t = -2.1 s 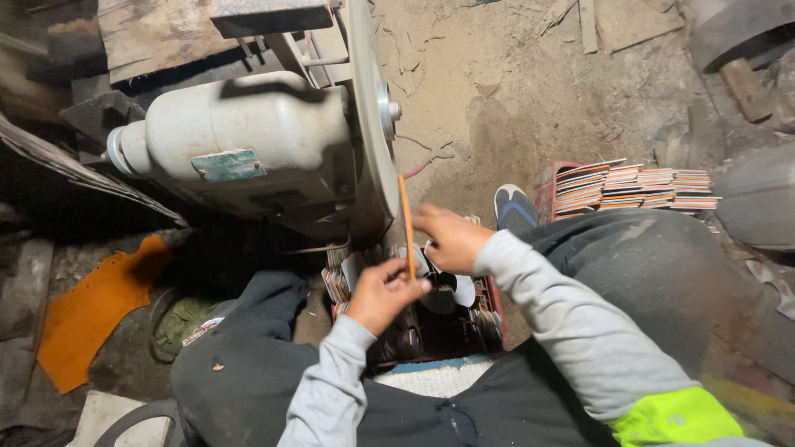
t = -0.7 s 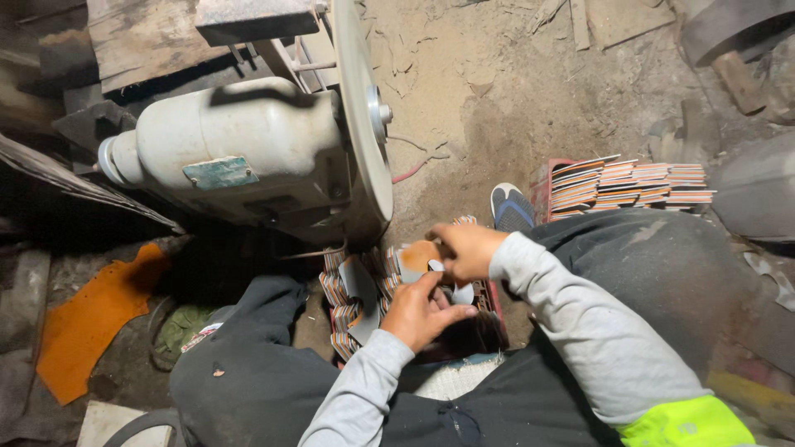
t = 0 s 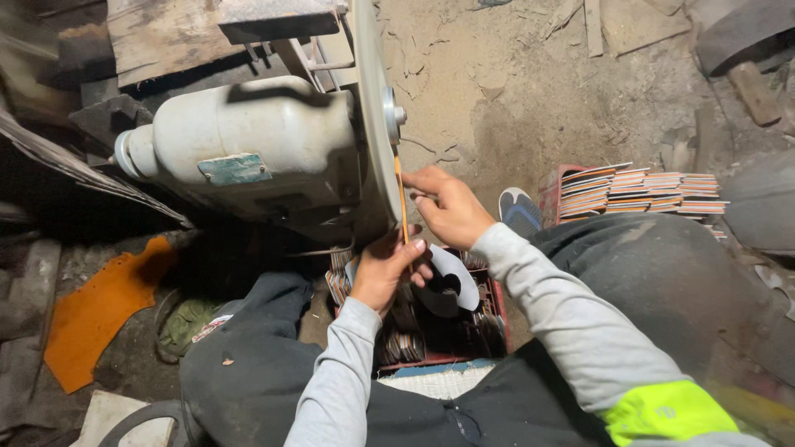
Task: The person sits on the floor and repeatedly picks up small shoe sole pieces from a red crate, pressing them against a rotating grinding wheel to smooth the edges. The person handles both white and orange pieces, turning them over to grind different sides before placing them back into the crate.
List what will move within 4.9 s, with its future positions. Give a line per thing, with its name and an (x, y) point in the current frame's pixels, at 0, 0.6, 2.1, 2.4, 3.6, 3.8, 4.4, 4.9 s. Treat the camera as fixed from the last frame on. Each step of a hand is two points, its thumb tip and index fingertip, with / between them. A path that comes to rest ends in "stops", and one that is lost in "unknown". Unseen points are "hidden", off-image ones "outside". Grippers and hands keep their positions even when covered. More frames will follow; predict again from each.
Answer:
orange curved sole piece: (401, 201) (413, 236) (375, 214) (393, 245) (408, 254) (414, 221) (406, 193) (399, 223)
left hand: (419, 245)/(420, 230) (430, 285)/(419, 260) (413, 247)/(416, 234) (425, 282)/(406, 252) (410, 273)/(376, 234) (444, 275)/(414, 248) (417, 241)/(416, 226) (431, 288)/(422, 262)
right hand: (424, 201)/(400, 177) (443, 233)/(413, 222) (423, 208)/(397, 181) (451, 232)/(426, 219) (446, 240)/(443, 235) (442, 231)/(452, 217) (421, 212)/(409, 175) (439, 248)/(409, 220)

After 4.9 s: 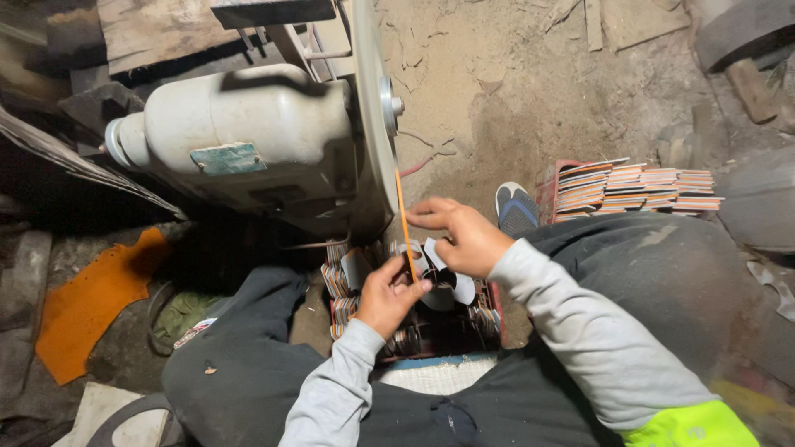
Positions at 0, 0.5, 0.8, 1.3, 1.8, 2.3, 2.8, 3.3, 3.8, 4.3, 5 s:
orange curved sole piece: (405, 226) (433, 243) (479, 278) stops
white curved sole piece: (434, 297) (434, 297) (434, 297) (406, 260) (429, 285) (434, 192) (430, 193) (427, 207) (417, 233) (414, 190) (432, 227)
left hand: (430, 284)/(421, 256) (414, 290)/(392, 261) (418, 289)/(398, 262) (415, 291)/(397, 265) (420, 280)/(436, 279) (425, 245)/(420, 212) (419, 257)/(420, 235) (426, 265)/(422, 234) (418, 285)/(404, 249) (417, 237)/(420, 222) (425, 281)/(408, 247)
right hand: (439, 243)/(409, 214) (464, 247)/(459, 235) (453, 274)/(446, 251) (433, 297)/(434, 275) (457, 239)/(447, 229) (418, 195)/(413, 167) (417, 207)/(401, 174) (429, 214)/(413, 187) (440, 253)/(417, 220) (421, 198)/(403, 155) (444, 230)/(427, 209)

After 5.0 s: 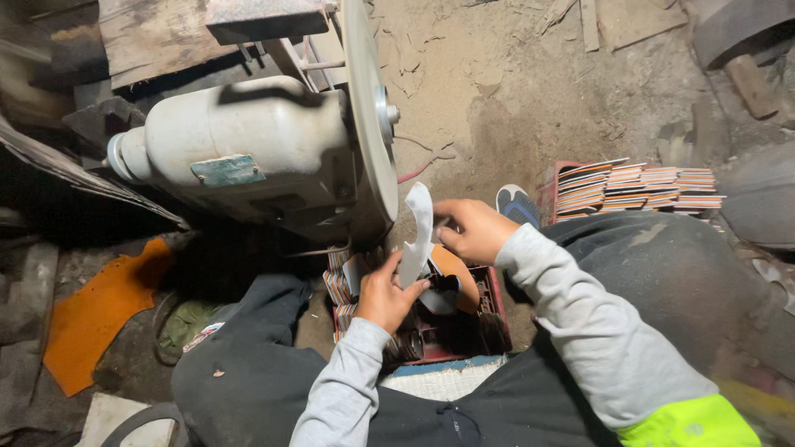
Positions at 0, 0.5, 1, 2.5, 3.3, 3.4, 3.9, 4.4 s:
white curved sole piece: (419, 232) (395, 198) (417, 233) (419, 231) (401, 229) (411, 249) (400, 199) (413, 248)
left hand: (424, 286)/(407, 252) (409, 247)/(410, 237) (422, 286)/(400, 250) (443, 279)/(418, 236) (434, 279)/(419, 244) (429, 292)/(398, 250) (427, 243)/(414, 213) (432, 289)/(396, 247)
right hand: (440, 234)/(423, 214) (413, 217)/(394, 168) (443, 242)/(430, 224) (426, 201)/(423, 192) (433, 229)/(407, 210) (442, 236)/(420, 227) (422, 194)/(401, 175) (438, 250)/(423, 242)

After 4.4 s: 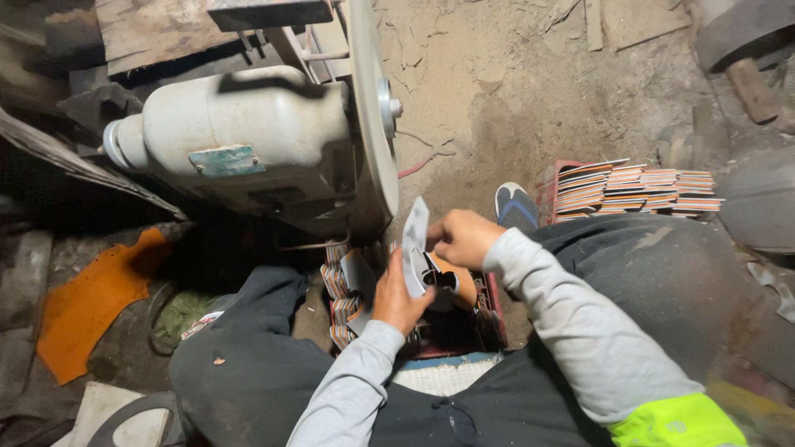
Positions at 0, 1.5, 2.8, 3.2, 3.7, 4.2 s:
orange curved sole piece: (461, 281) (461, 281) (461, 281) (461, 281) (397, 259) hidden
white curved sole piece: (414, 246) (400, 205) (441, 253) (445, 257) (447, 252) hidden
left hand: (432, 288)/(397, 244) (423, 257)/(420, 227) (410, 292)/(394, 263) (385, 277)/(365, 257) (336, 258)/(318, 250) (372, 265)/(342, 245)
right hand: (439, 248)/(424, 240) (418, 213)/(399, 189) (451, 256)/(454, 247) (453, 279)/(467, 268) (456, 267)/(470, 250) (362, 307)/(375, 293)

